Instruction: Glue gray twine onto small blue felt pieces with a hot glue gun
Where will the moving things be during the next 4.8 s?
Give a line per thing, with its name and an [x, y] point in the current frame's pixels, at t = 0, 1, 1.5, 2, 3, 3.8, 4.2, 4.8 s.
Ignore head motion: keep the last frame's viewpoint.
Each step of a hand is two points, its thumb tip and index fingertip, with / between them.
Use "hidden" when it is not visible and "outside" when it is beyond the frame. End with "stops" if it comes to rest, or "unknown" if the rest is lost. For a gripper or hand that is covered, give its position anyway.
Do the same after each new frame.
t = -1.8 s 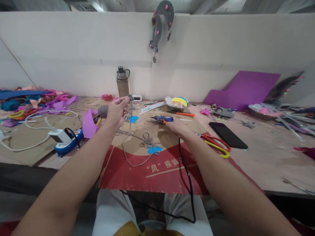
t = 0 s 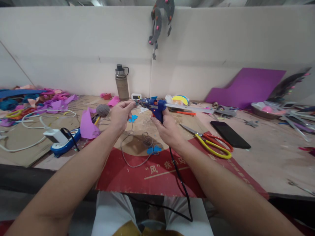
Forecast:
blue hot glue gun: [157, 106] [157, 107] [164, 107] hidden hidden hidden hidden hidden
small gray twine ball with trailing strand: [135, 103] [136, 102] [135, 102] [142, 105] [149, 110] [148, 113] [150, 115] [148, 117]
left hand: [135, 102]/[135, 104] [135, 102]/[135, 103] [134, 102]/[134, 102] [140, 105]/[141, 106] [148, 111]/[148, 111] [148, 114]/[148, 115] [149, 114]/[149, 117] [146, 118]/[146, 119]
right hand: [153, 117]/[151, 108] [154, 117]/[152, 107] [159, 115]/[160, 115] [153, 111]/[158, 108] [152, 109]/[153, 113] [151, 111]/[149, 114] [154, 116]/[153, 119] [151, 118]/[151, 115]

